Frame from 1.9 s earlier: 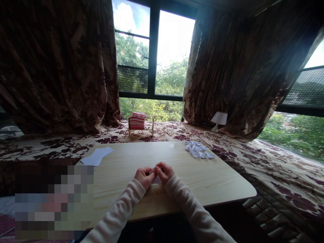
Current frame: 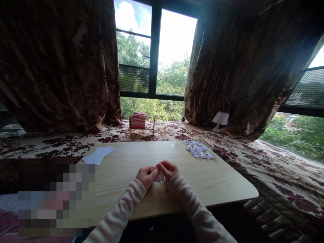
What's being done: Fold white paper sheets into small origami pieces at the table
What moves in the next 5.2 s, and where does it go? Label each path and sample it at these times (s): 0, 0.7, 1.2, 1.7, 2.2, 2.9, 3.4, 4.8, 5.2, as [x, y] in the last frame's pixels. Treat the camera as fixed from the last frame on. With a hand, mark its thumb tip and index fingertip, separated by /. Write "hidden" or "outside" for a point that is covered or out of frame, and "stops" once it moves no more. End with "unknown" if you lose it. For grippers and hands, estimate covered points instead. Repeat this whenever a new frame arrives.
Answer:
small folded white paper: [158, 175] [158, 173] [159, 174] [156, 166] [157, 167] [152, 161] [152, 160] [158, 167] [155, 159]
left hand: [160, 170]/[159, 176] [159, 171]/[160, 174] [160, 171]/[160, 176] [152, 160]/[156, 167] [157, 166]/[158, 171] [151, 162]/[152, 167] [150, 162]/[151, 165] [156, 165]/[157, 164] [156, 164]/[157, 168]

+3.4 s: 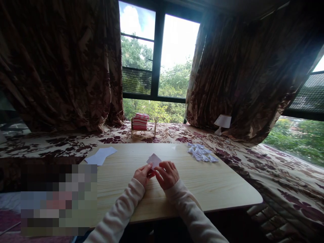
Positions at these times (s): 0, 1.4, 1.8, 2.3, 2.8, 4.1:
small folded white paper: [154, 161] [160, 169] [158, 161] [154, 162] [156, 162] [157, 160]
left hand: [152, 164]/[153, 167] [158, 167]/[159, 166] [158, 166]/[159, 170] [153, 163]/[153, 170] [156, 166]/[155, 171] [157, 167]/[155, 168]
right hand: [157, 170]/[155, 169] [163, 165]/[162, 166] [162, 164]/[160, 168] [160, 173]/[156, 168] [159, 171]/[157, 170] [161, 168]/[159, 171]

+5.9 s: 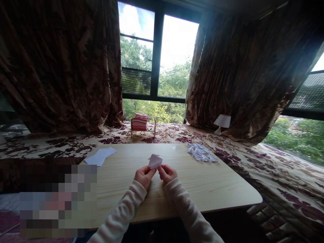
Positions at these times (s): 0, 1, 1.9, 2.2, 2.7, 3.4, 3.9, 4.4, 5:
small folded white paper: [155, 161] [155, 163] [158, 171] [158, 171] [158, 170] [159, 172] [157, 169] stops
left hand: [159, 169]/[157, 173] [155, 166]/[156, 168] [155, 166]/[155, 165] [157, 168]/[156, 165] [156, 169]/[156, 166] [158, 169]/[158, 167] [157, 169]/[155, 167] [155, 171]/[154, 170] [154, 171]/[153, 169]
right hand: [158, 166]/[157, 169] [165, 164]/[165, 163] [165, 165]/[163, 164] [162, 168]/[161, 167] [162, 168]/[161, 165] [163, 167]/[162, 170] [161, 169]/[162, 164] [162, 173]/[162, 171] [163, 173]/[162, 169]

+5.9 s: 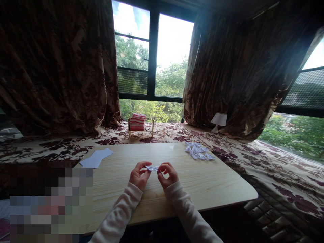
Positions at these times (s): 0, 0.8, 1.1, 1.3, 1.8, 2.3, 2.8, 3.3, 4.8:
small folded white paper: [152, 169] [155, 171] [155, 174] [155, 174] [151, 175] [152, 175] [152, 173] [153, 174] [153, 168]
left hand: [152, 169]/[151, 164] [152, 167]/[154, 167] [154, 169]/[156, 171] [155, 169]/[157, 170] [152, 168]/[153, 174] [151, 166]/[153, 169] [152, 168]/[154, 173] [154, 170]/[154, 172] [150, 166]/[150, 168]
right hand: [159, 172]/[159, 172] [161, 171]/[159, 171] [160, 172]/[158, 171] [159, 172]/[157, 171] [157, 172]/[152, 171] [158, 171]/[153, 170] [159, 170]/[156, 172] [157, 172]/[157, 173] [160, 173]/[158, 163]

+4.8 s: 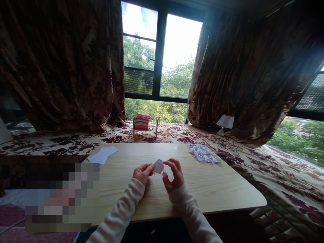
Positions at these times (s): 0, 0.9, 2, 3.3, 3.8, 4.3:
left hand: [155, 165]/[155, 167] [158, 167]/[158, 170] [159, 170]/[159, 173] [160, 169]/[162, 169] [161, 170]/[163, 170] [160, 169]/[160, 174]
right hand: [165, 172]/[164, 163] [161, 171]/[159, 170] [164, 169]/[162, 169] [162, 164]/[160, 170] [164, 164]/[163, 174] [163, 165]/[162, 174]

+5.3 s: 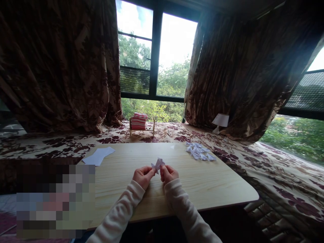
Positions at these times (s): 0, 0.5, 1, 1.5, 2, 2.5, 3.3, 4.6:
small folded white paper: [158, 165] [157, 165] [159, 168] [158, 169] [160, 172] [160, 172] [161, 172] [158, 172]
right hand: [162, 164]/[161, 173] [161, 164]/[159, 173] [164, 165]/[161, 165] [162, 167]/[162, 169] [166, 171]/[161, 168] [164, 170]/[162, 171] [164, 168]/[162, 173] [161, 172]/[160, 172]

